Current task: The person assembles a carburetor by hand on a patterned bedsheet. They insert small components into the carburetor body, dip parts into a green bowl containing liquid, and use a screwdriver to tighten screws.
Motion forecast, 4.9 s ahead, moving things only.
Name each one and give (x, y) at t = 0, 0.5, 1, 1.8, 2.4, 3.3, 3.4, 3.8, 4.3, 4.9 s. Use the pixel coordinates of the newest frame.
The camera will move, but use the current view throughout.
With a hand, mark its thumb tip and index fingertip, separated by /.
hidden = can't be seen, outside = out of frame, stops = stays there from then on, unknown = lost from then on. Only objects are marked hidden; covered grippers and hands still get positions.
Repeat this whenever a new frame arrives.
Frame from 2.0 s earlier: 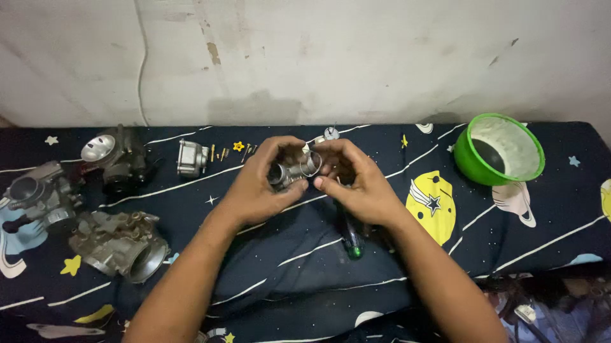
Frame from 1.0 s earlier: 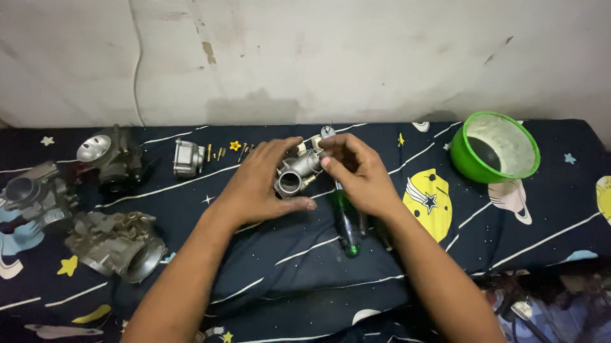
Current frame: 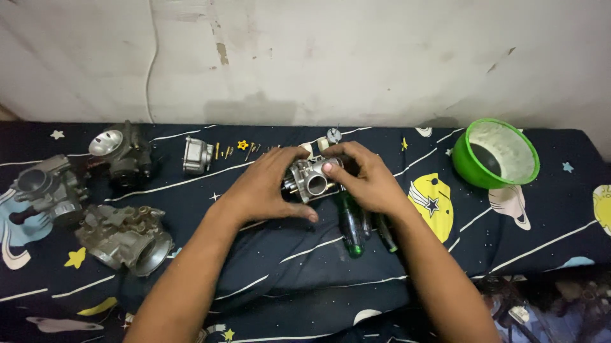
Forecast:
silver carburetor body: (310, 178) (312, 178) (302, 167) (291, 156) (291, 156) (289, 153) stops
left hand: (314, 224)/(309, 156) (303, 207)/(308, 160) (307, 200)/(299, 144) (307, 181)/(285, 135) (307, 180)/(283, 135) (302, 161)/(279, 132) (303, 164)/(279, 132) (308, 171)/(279, 132) stops
right hand: (323, 167)/(322, 152) (325, 163)/(323, 152) (329, 158)/(329, 145) (322, 168)/(318, 145) (318, 174)/(316, 150) (314, 185)/(318, 181) (316, 185)/(317, 180) (318, 185)/(325, 179) (322, 177)/(317, 171) (319, 177)/(316, 168)

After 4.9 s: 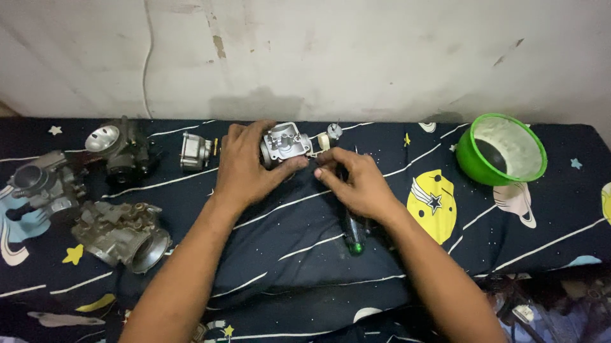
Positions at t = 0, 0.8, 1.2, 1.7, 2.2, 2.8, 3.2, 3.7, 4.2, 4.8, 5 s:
silver carburetor body: (285, 145) (290, 153) (289, 155) (290, 159) (290, 160) (300, 164) stops
left hand: (306, 163)/(276, 126) (302, 153)/(280, 132) (299, 163)/(280, 136) (300, 164)/(284, 137) (250, 118)/(254, 125) (245, 130)/(241, 119) (226, 133)/(228, 118) (209, 137)/(210, 122) (211, 164)/(215, 143) (207, 160)/(216, 142) (212, 159)/(214, 137)
right hand: (319, 173)/(316, 163) (313, 175)/(311, 159) (312, 177)/(311, 164) (311, 179)/(310, 164) (309, 179)/(315, 159) (301, 143)/(305, 136) (281, 124)/(280, 123) (290, 121)/(286, 121) (285, 128)/(284, 127) stops

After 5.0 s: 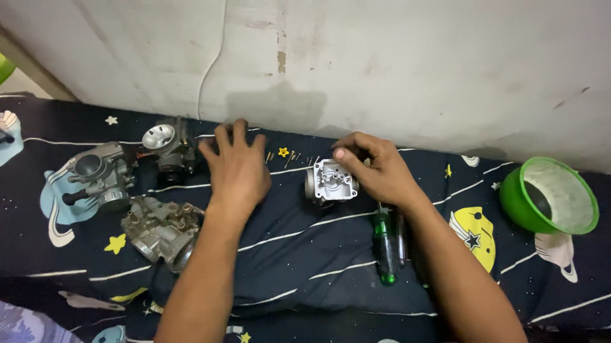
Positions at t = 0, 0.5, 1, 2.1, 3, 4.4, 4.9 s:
long brass jet tube: hidden (315, 146) (331, 156) (356, 166) (436, 155) (508, 193) (570, 195)
left hand: (256, 168)/(260, 147) (315, 165)/(315, 135) (331, 171)/(331, 144) (342, 171)/(340, 167) (416, 154)/(422, 141) (484, 188)/(478, 172) (542, 197)/(541, 185)
right hand: (337, 150)/(332, 146) (334, 153)/(329, 148) (331, 168)/(328, 162) (350, 171)/(348, 159) (408, 168)/(409, 145) (504, 208)/(494, 188) (566, 206)/(568, 198)

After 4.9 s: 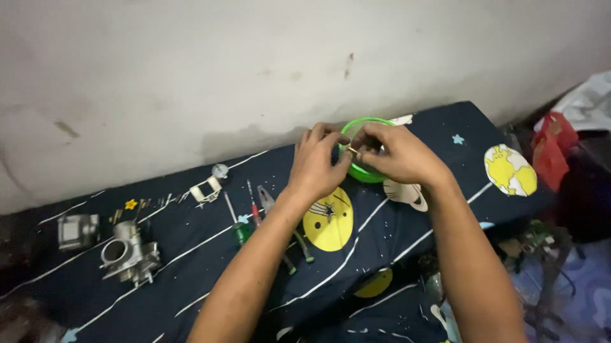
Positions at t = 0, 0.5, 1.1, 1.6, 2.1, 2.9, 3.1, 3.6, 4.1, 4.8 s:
long brass jet tube: (351, 150) (362, 157) hidden hidden (360, 146) (297, 153) (263, 159) (201, 180) (164, 189) (154, 209)
left hand: (349, 157)/(346, 146) (361, 156)/(359, 145) (359, 150)/(360, 146) (360, 150)/(359, 147) (354, 151)/(352, 141) (290, 156)/(291, 149) (259, 164)/(261, 156) (200, 185)/(204, 177) (160, 194)/(167, 183) (146, 215)/(153, 207)
right hand: (359, 159)/(361, 151) (366, 157)/(361, 149) (371, 161)/(364, 155) (367, 158)/(366, 151) (363, 152)/(361, 148) (300, 163)/(301, 159) (268, 168)/(269, 167) (204, 182)/(211, 188) (165, 194)/(173, 197) (157, 217)/(165, 212)

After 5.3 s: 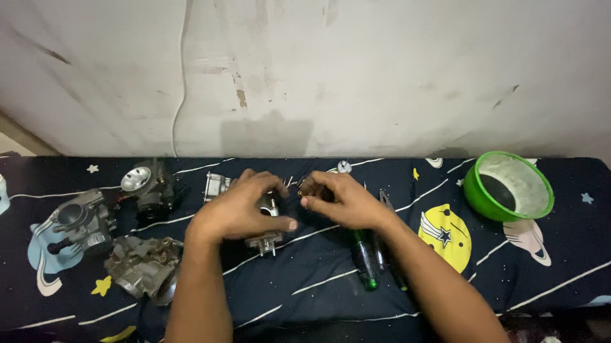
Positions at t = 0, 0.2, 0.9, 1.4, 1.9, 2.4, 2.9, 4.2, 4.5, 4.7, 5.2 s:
silver carburetor body: (265, 227) (267, 226) (273, 212) (278, 209) (283, 203) (292, 194) (301, 192) (318, 196) stops
long brass jet tube: (301, 189) (301, 190) (302, 193) (303, 185) (305, 183) (305, 183) (313, 177) stops
left hand: (294, 229)/(284, 203) (291, 239)/(283, 203) (295, 205)/(285, 188) (299, 190)/(291, 184) (295, 243)/(291, 181) (307, 217)/(297, 175) (315, 211)/(302, 173) (322, 211)/(310, 170) (320, 219)/(308, 171) (318, 218)/(305, 174) (325, 217)/(307, 173)
right hand: (302, 202)/(305, 199) (303, 204)/(304, 199) (302, 203)/(302, 191) (303, 194)/(300, 182) (303, 190)/(303, 177) (304, 189)/(303, 177) (310, 185)/(309, 170) (312, 186)/(314, 173) stops

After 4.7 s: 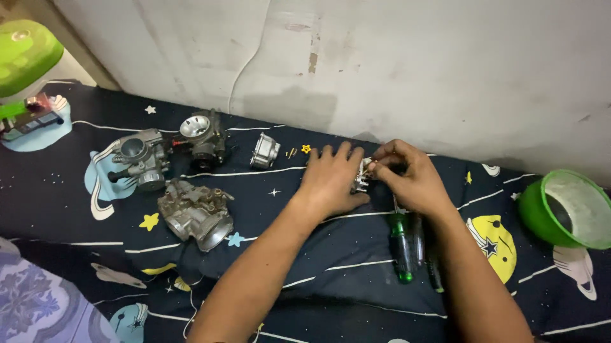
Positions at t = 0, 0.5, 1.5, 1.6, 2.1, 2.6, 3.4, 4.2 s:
silver carburetor body: (360, 179) (365, 176) (358, 169) (359, 165) stops
left hand: (363, 201)/(359, 153) (371, 201)/(362, 152) (361, 191)/(359, 144) (364, 187)/(357, 142) (371, 181)/(365, 136) (376, 185)/(365, 143) (372, 185)/(364, 146) (380, 189)/(369, 149)
right hand: (371, 169)/(372, 158) (370, 170)/(371, 158) (376, 161)/(382, 154) (378, 157)/(382, 151) (380, 150)/(387, 142) (377, 153)/(383, 143) (375, 161)/(371, 156) (376, 161)/(374, 151)

